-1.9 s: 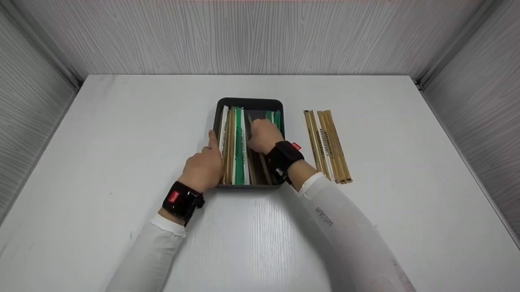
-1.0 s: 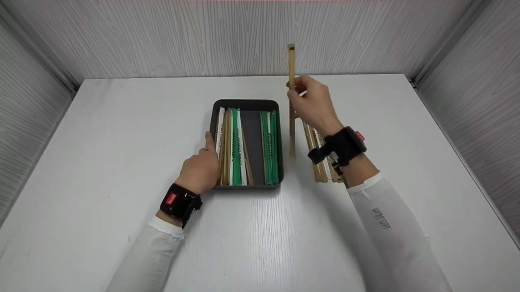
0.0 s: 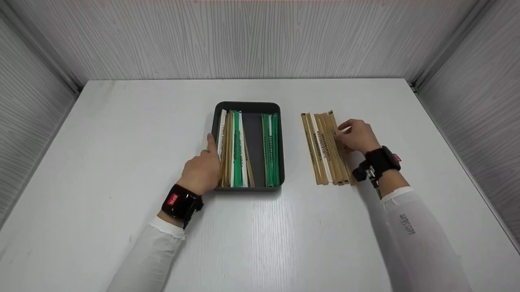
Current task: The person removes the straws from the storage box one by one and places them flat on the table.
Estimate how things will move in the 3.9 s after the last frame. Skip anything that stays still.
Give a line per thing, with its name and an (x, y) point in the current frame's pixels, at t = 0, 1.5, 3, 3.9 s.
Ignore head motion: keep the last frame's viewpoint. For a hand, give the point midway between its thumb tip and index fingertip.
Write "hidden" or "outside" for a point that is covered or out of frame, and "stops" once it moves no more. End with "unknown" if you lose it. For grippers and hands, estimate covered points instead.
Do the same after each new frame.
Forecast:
brown paper-wrapped straw: (247, 151) (247, 151) (246, 153) (258, 129)
right hand: (334, 130) (285, 107) (238, 144) (250, 114)

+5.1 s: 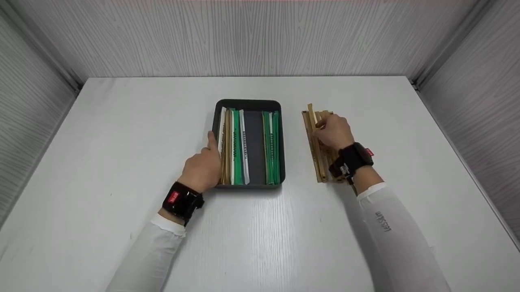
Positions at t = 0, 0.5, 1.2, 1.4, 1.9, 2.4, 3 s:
right hand: (311, 126) (309, 129) (306, 120) (290, 111) (241, 113) (240, 133) (243, 138)

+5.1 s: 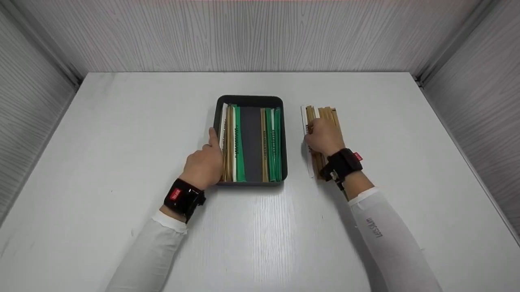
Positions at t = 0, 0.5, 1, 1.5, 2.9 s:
right hand: (305, 130) (304, 130) (301, 119) (264, 104) (253, 121)

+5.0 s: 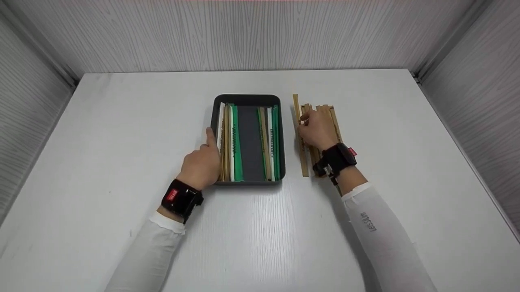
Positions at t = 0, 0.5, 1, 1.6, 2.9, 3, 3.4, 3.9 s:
right hand: (297, 119) (296, 123) (297, 124) (284, 110) (232, 129) (233, 127) stops

